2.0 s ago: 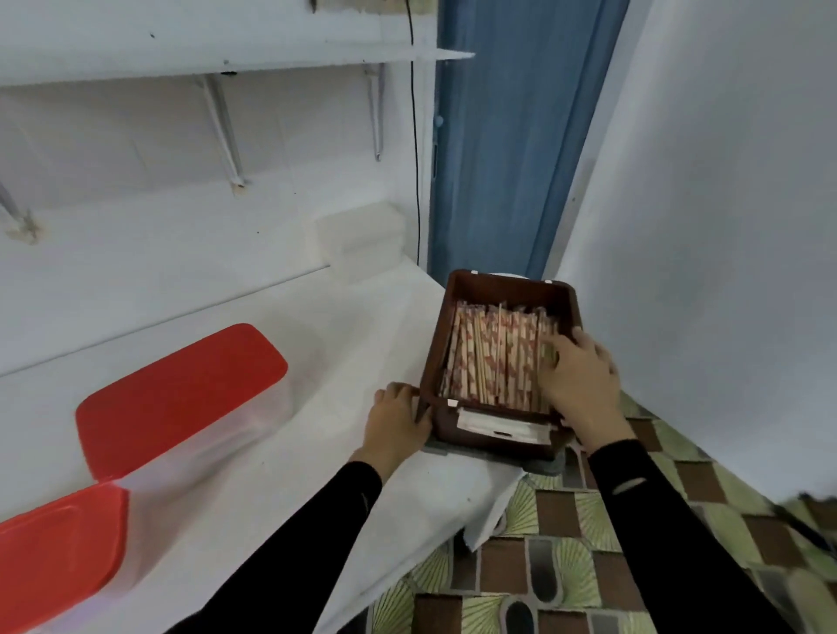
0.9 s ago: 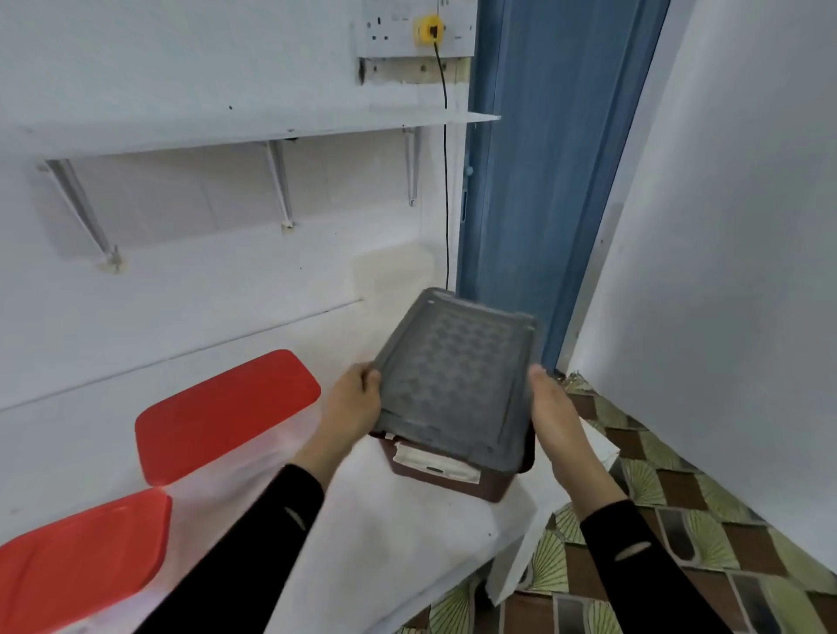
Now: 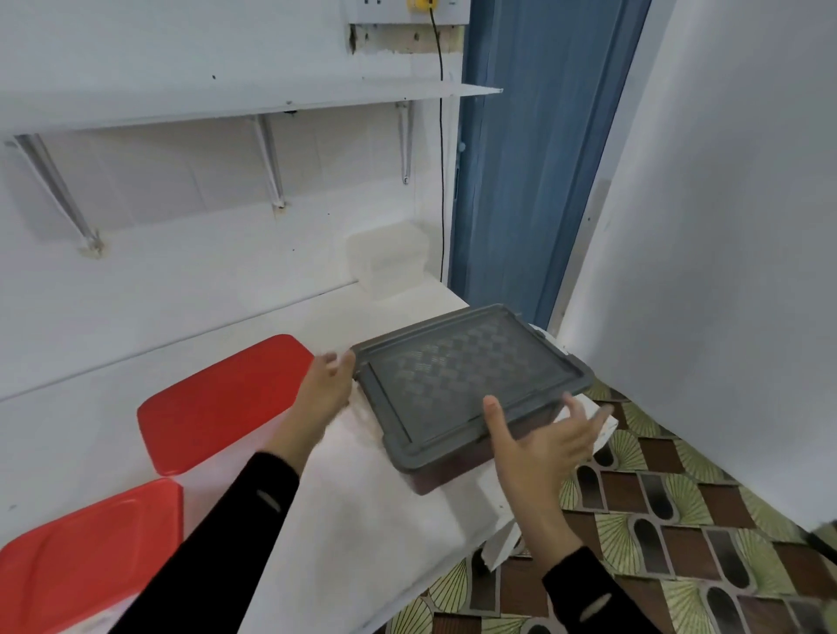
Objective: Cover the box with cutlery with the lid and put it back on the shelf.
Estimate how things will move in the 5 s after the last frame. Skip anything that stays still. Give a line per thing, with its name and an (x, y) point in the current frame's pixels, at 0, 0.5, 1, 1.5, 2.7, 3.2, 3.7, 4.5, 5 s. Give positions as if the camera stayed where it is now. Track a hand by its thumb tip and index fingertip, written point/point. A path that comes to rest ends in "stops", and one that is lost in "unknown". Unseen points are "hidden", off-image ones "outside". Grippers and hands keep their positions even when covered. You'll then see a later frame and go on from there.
brown plastic cutlery box: (464, 451) (454, 446) (469, 449) (488, 429) (510, 418) (492, 435) (77, 19) outside outside
gray box lid: (468, 379) (463, 376) (469, 376) (468, 377) (467, 385) (437, 352) outside outside outside
left hand: (352, 352)/(341, 359) (373, 404)/(374, 411) (451, 374)/(428, 335) (512, 343)/(473, 305) (415, 325)/(391, 349) (352, 320)/(359, 348) outside outside (95, 372)/(91, 351)
right hand: (484, 399)/(547, 388) (419, 388)/(416, 387) (465, 359)/(450, 350) (556, 335)/(552, 346) (525, 307)/(531, 329) (492, 285)/(483, 320) outside outside (234, 229)/(213, 218)

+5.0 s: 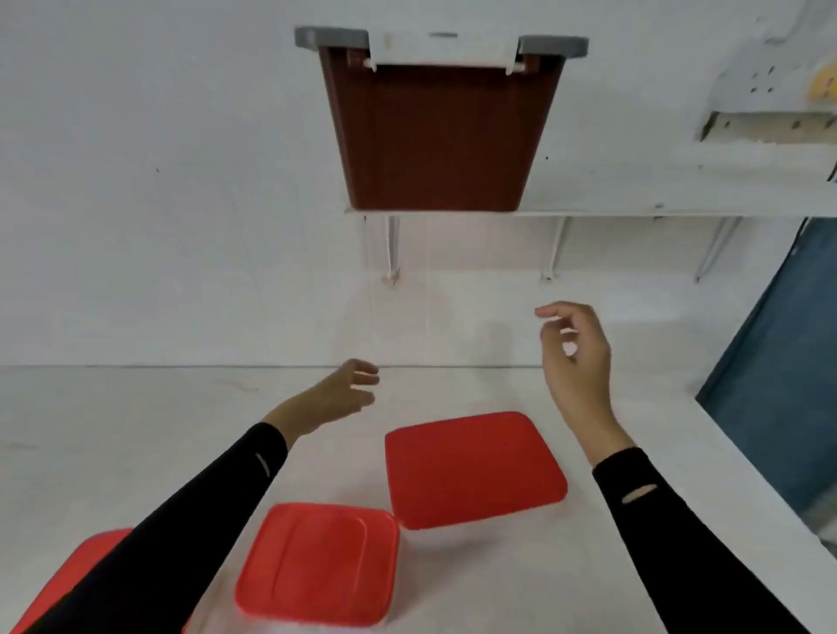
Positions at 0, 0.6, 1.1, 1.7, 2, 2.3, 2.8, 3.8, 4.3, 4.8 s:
large clear container with red lid: (473, 473) (514, 461) (753, 143) (642, 130) (649, 133) (638, 131) stops
small pinkish container with red lid: (319, 565) (319, 565) (319, 565) (319, 565) (319, 565) (319, 565) (327, 580) (737, 352) outside (798, 102)
square red-lidded container with green contents: (79, 575) (79, 575) (79, 575) (79, 575) (79, 575) (79, 575) (123, 617) (679, 447) outside (780, 174)
left hand: (376, 400)/(376, 378) (465, 536)/(435, 407) (780, 214)/(635, 18) (722, 133)/(627, 73) (670, 155)/(636, 82) (418, 391)/(425, 366) outside (602, 362)/(591, 310) outside/(831, 94) (804, 159)/(716, 118)
right hand: (551, 325)/(538, 311) (609, 423)/(588, 437) outside outside (757, 239)/(735, 234) (520, 385)/(498, 394) (367, 522)/(386, 546) (832, 355)/outside outside outside

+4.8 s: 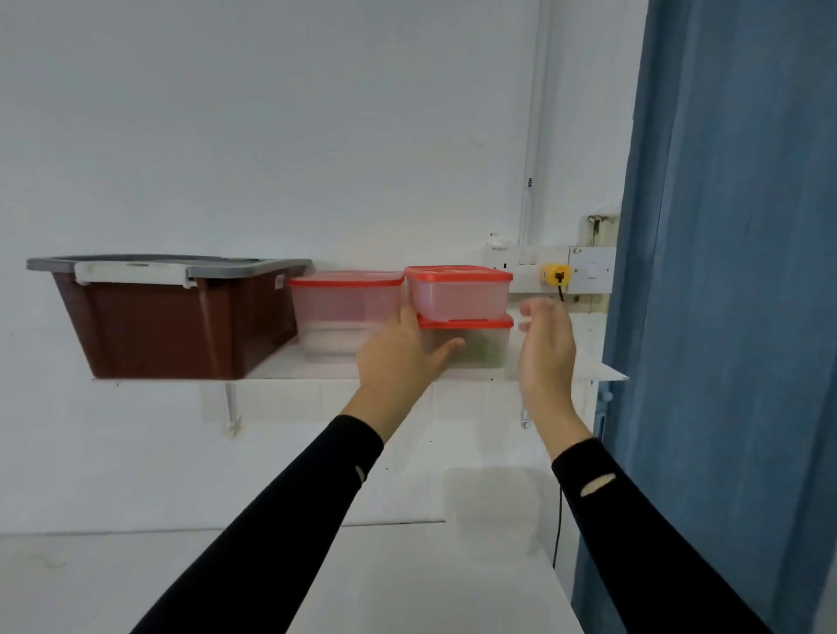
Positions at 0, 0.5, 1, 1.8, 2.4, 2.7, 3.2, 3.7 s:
small pinkish container with red lid: (459, 293) (458, 290) (458, 290) (458, 290) (458, 290) (458, 290) (432, 285) (429, 286)
square red-lidded container with green contents: (464, 342) (463, 335) (463, 335) (463, 335) (463, 335) (463, 335) (441, 330) (438, 330)
translucent white plastic containers: (494, 510) (494, 510) (492, 503) (535, 480) (591, 306) (558, 308) (526, 304) (519, 306)
left hand: (460, 334)/(409, 302) (451, 327)/(409, 299) (451, 328)/(411, 300) (423, 337)/(409, 318) (429, 349)/(407, 316) (427, 335)/(405, 306) (415, 330)/(423, 269) (420, 315)/(427, 253)
right hand: (539, 298)/(518, 304) (479, 497)/(490, 515) (472, 512)/(475, 521) (587, 493)/(555, 479) (627, 286)/(636, 304) (583, 282)/(585, 292) (546, 273)/(543, 283) (580, 256)/(554, 277)

